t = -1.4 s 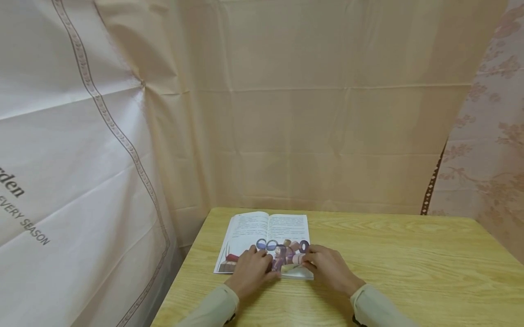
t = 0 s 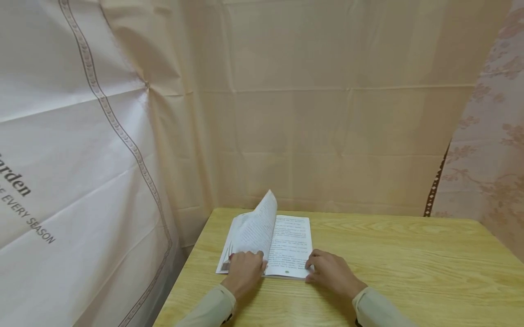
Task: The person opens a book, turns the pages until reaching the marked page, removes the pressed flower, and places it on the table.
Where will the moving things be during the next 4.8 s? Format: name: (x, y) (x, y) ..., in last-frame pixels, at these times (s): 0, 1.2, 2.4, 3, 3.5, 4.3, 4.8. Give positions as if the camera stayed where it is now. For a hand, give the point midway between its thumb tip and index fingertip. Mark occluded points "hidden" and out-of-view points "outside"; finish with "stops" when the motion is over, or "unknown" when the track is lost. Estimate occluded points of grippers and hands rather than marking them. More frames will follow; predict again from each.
left hand: (261, 262) (274, 270) (279, 270) (272, 268) (265, 262) (267, 261) (271, 273)
right hand: (307, 275) (307, 276) (309, 271) (303, 258) (307, 269) stops

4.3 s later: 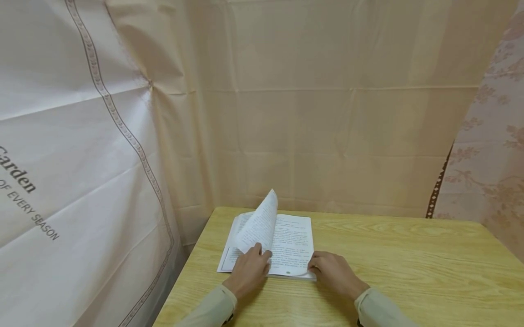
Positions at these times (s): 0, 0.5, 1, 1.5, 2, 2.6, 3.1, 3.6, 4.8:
left hand: (268, 260) (273, 272) (278, 269) (272, 262) (265, 260) (261, 260) (267, 264) (273, 271) (270, 262)
right hand: (311, 270) (312, 270) (309, 264) (308, 261) (307, 276) (309, 275) (311, 271) (313, 269) (307, 251)

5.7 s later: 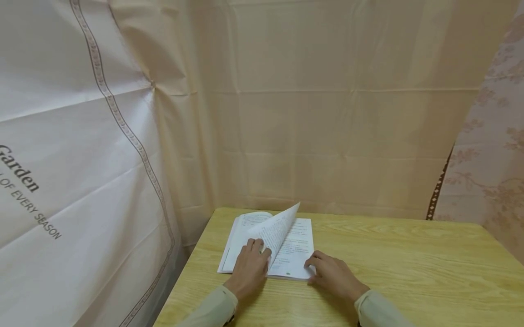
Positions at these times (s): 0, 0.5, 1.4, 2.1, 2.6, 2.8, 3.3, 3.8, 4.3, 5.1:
left hand: (268, 257) (268, 263) (272, 267) (276, 273) (275, 274) (275, 271) (270, 263) (272, 259) (267, 260) (272, 263)
right hand: (307, 274) (307, 276) (312, 271) (312, 267) (310, 264) (310, 262) (310, 272) (310, 276) (309, 275) (311, 272)

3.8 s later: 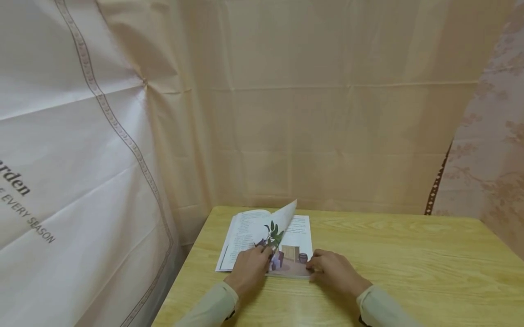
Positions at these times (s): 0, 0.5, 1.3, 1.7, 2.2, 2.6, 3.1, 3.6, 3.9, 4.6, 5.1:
left hand: (271, 257) (265, 258) (270, 261) (278, 268) (279, 268) (273, 261) (267, 259) (263, 259) (263, 260) (265, 262) (277, 271)
right hand: (308, 274) (308, 273) (310, 270) (310, 270) (310, 267) (309, 256) (308, 271) (306, 274) (304, 274) (309, 267) (311, 267)

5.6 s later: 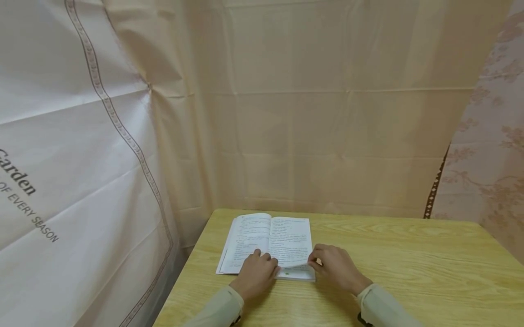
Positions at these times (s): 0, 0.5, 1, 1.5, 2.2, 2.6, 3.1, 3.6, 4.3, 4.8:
left hand: (277, 268) (273, 268) (269, 255) (265, 260) (263, 264) (273, 273) (279, 273) (273, 271) (268, 262) (266, 261)
right hand: (309, 265) (311, 259) (310, 276) (309, 276) (309, 274) (310, 273) (309, 265) (309, 260) (307, 258) (307, 276)

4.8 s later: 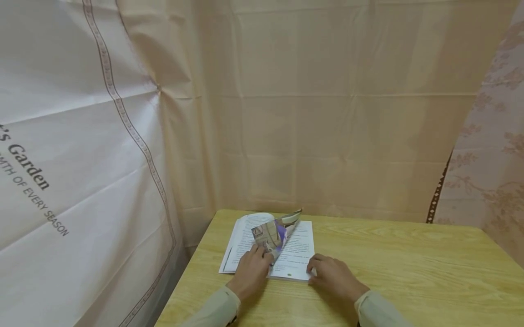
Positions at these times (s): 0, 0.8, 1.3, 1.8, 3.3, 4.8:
left hand: (269, 261) (268, 264) (276, 274) (278, 269) (267, 261) (277, 270)
right hand: (309, 277) (310, 279) (311, 271) (311, 265) (312, 277) (312, 264)

